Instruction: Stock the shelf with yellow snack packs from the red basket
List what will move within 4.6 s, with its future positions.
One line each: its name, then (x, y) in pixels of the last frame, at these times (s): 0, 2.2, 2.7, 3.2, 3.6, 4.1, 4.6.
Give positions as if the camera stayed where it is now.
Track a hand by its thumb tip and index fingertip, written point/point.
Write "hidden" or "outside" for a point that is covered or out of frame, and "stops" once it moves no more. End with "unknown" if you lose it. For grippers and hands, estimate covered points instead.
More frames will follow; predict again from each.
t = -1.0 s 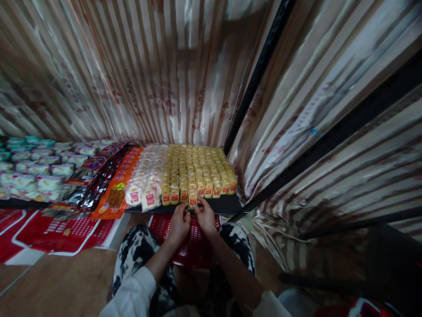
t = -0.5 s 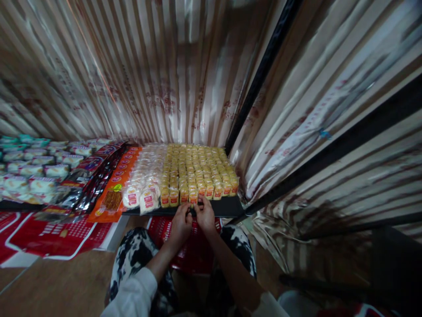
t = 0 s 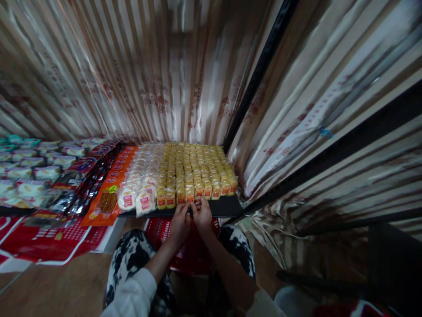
yellow snack pack with red label: hidden hidden (185, 236) (189, 233) (196, 224) (202, 201) (200, 195)
left hand: (186, 215)/(191, 203) (191, 237)/(191, 233) (180, 236)/(182, 232) (187, 240)/(187, 230) (193, 226)/(195, 218) (191, 213)/(193, 206) (190, 210)/(193, 203)
right hand: (194, 202)/(195, 201) (190, 234)/(187, 231) (195, 237)/(194, 231) (189, 243)/(190, 235) (196, 235)/(198, 218) (201, 206)/(207, 197) (200, 202)/(205, 197)

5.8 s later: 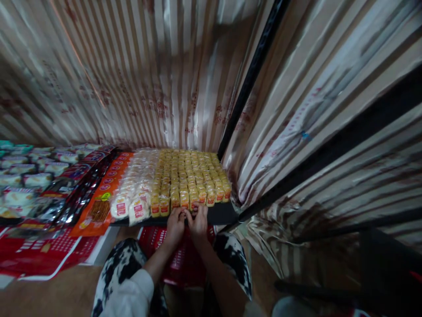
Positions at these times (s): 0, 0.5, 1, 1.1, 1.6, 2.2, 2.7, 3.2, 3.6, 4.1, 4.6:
left hand: (182, 213)/(187, 209) (164, 212)/(159, 210) (165, 204)/(161, 204) (165, 204)/(161, 204) (166, 205)/(161, 204) (166, 209)/(161, 204) (166, 212)/(163, 211) (171, 216)/(172, 216) (184, 224)/(189, 222) (204, 220)/(209, 212) (209, 209)/(214, 197)
right hand: (188, 210)/(193, 205) (185, 208)/(191, 207) (184, 205)/(190, 205) (184, 205)/(190, 205) (184, 205)/(190, 205) (185, 206)/(190, 206) (187, 208)/(189, 207) (191, 210)/(189, 209) (204, 213)/(200, 208) (216, 206)/(217, 200) (217, 205)/(215, 202)

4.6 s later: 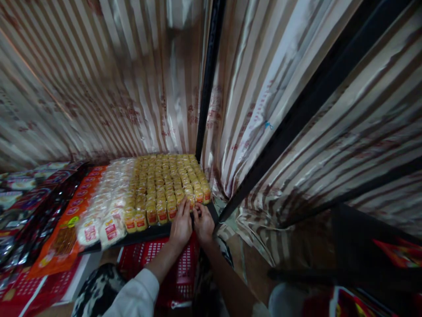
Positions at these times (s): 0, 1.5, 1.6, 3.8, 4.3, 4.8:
left hand: (188, 215)/(191, 201) (168, 234)/(171, 219) (167, 231)/(170, 219) (212, 218)/(215, 205) (171, 233)/(170, 218) (161, 231)/(158, 217)
right hand: (196, 208)/(194, 205) (175, 218)/(176, 214) (177, 218)/(177, 213) unknown

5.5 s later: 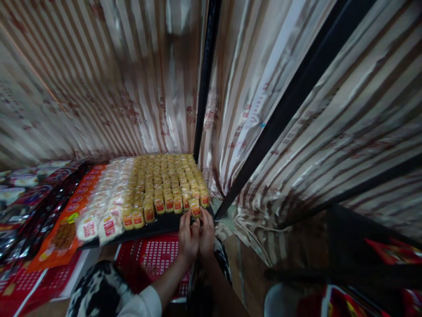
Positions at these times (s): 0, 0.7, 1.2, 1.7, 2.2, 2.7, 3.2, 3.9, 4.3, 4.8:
left hand: (193, 222)/(191, 211) (196, 216)/(194, 207) (200, 217)/(201, 209) unknown
right hand: (199, 220)/(199, 208) (200, 216)/(199, 205) (200, 216)/(203, 203) (203, 215)/(204, 202) (179, 225)/(175, 213) (156, 221)/(154, 209) (154, 218)/(154, 209) (173, 215)/(171, 209) (177, 218)/(174, 210) (181, 217)/(178, 205)

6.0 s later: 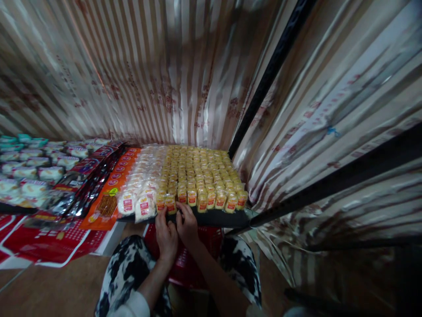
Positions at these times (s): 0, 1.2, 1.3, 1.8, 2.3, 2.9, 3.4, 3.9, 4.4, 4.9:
left hand: (169, 222)/(167, 207) (190, 222)/(191, 207) (190, 222)/(192, 207) (192, 222)/(193, 207) (182, 222)/(180, 209) (160, 217)/(157, 204) (175, 215)/(174, 205) (177, 214)/(177, 203) (180, 211)/(178, 205) (182, 211)/(180, 209)
right hand: (181, 213)/(176, 203) (201, 222)/(197, 209) (201, 223)/(197, 209) (205, 220)/(202, 206) (199, 223)/(193, 211) (170, 218)/(163, 206) (181, 219)/(180, 207) (187, 223)/(182, 210) (203, 219)/(197, 206) (203, 219)/(198, 205)

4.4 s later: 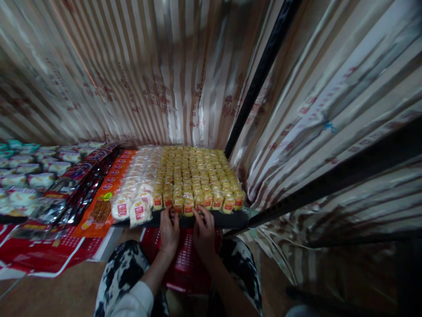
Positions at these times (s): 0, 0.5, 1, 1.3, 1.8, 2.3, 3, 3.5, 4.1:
red plastic basket with white rim: (182, 258) (182, 258) (182, 258) (182, 258) (182, 258) (182, 258) (175, 257) (175, 256) (181, 248)
left hand: (176, 213)/(173, 207) (178, 214)/(176, 212) (185, 220)/(184, 214) (185, 221)/(185, 211) (183, 234)/(186, 224) (164, 254)/(171, 248) (121, 290)/(130, 284) outside outside
right hand: (199, 221)/(192, 208) (199, 221)/(193, 208) (204, 225)/(197, 210) (204, 225)/(199, 209) (203, 233)/(196, 218) (189, 268)/(186, 267) (172, 286)/(171, 273) outside/(137, 310) outside/(96, 311)

